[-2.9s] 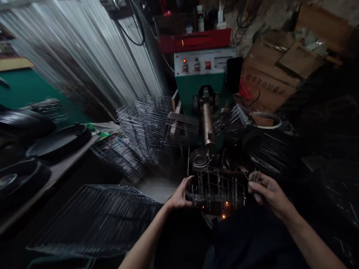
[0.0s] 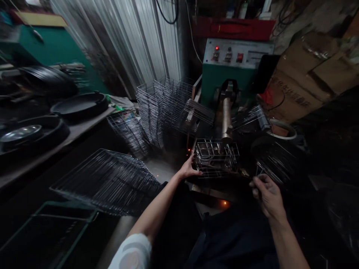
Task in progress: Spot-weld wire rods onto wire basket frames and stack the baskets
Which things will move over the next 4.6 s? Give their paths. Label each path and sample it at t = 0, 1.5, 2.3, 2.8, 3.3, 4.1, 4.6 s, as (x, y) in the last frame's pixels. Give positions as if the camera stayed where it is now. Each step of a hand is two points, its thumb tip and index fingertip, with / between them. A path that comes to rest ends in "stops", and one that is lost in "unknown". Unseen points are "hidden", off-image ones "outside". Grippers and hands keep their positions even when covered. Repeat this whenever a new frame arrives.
wire grid basket frame: (217, 158) (222, 167) (218, 157) (216, 154) (215, 154) (224, 173) (224, 170)
left hand: (202, 175)/(196, 154) (216, 172)/(213, 142) (214, 157)/(211, 130) (200, 164)/(192, 135) (200, 170)/(196, 150) (214, 181)/(216, 151) (217, 176)/(219, 146)
right hand: (254, 179)/(257, 180) (228, 173)/(219, 167) (227, 155)/(227, 156) (255, 164)/(253, 160) (282, 195)/(280, 188) (228, 182)/(217, 174) (227, 176)/(220, 170)

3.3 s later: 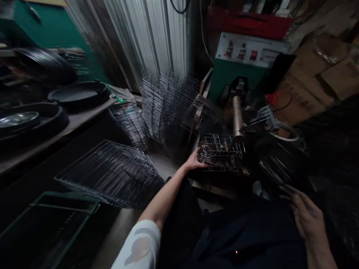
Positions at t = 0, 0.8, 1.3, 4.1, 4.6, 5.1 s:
wire grid basket frame: (221, 152) (232, 171) (232, 168) hidden hidden (226, 149)
left hand: (206, 167)/(201, 147) (222, 178)/(225, 149) (225, 173)/(228, 145) (203, 180)/(199, 173) (212, 135)/(213, 135) (213, 128)/(213, 125)
right hand: (289, 194)/(286, 187) (235, 180)/(225, 172) (235, 174)/(228, 168) unknown

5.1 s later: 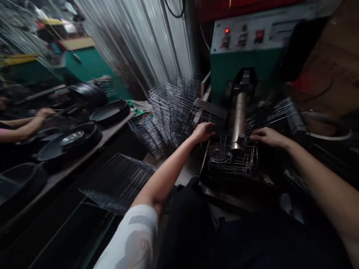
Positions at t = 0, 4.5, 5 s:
wire grid basket frame: (232, 157) (234, 179) (235, 192)
welded wire panel: hidden (132, 189) (121, 193)
left hand: (214, 134)/(215, 129) (132, 179)/(122, 169) (135, 162)/(128, 150)
right hand: (248, 136)/(254, 139) (256, 169)/(255, 164) (265, 189)/(261, 183)

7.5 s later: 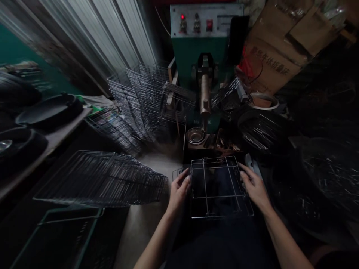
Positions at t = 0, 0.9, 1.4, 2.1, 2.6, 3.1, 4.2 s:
right hand: (241, 170)/(238, 162) (248, 202)/(242, 182) (248, 207)/(243, 180) (243, 174)/(243, 160) (241, 186)/(239, 173) (242, 182)/(239, 171) (240, 204)/(242, 179)

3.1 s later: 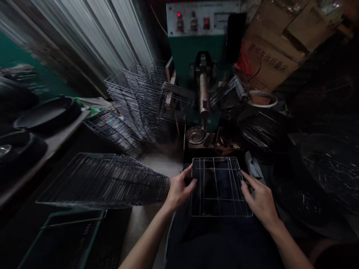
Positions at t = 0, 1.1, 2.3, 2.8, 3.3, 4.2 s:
thin bent wire rod frame: hidden hidden (261, 125) (268, 121) (277, 158) hidden
left hand: (195, 179)/(193, 163) (195, 199)/(191, 173) unknown
right hand: (243, 181)/(239, 170) (241, 202)/(242, 177) (257, 129)/(258, 126) (279, 112)/(282, 111) (356, 117)/(353, 118) (239, 174)/(235, 165)

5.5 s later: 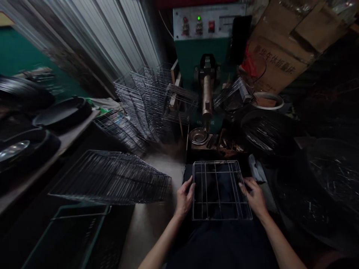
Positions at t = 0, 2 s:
left hand: (195, 183)/(193, 175) (189, 197)/(191, 170)
right hand: (240, 183)/(237, 177) (248, 220)/(245, 190)

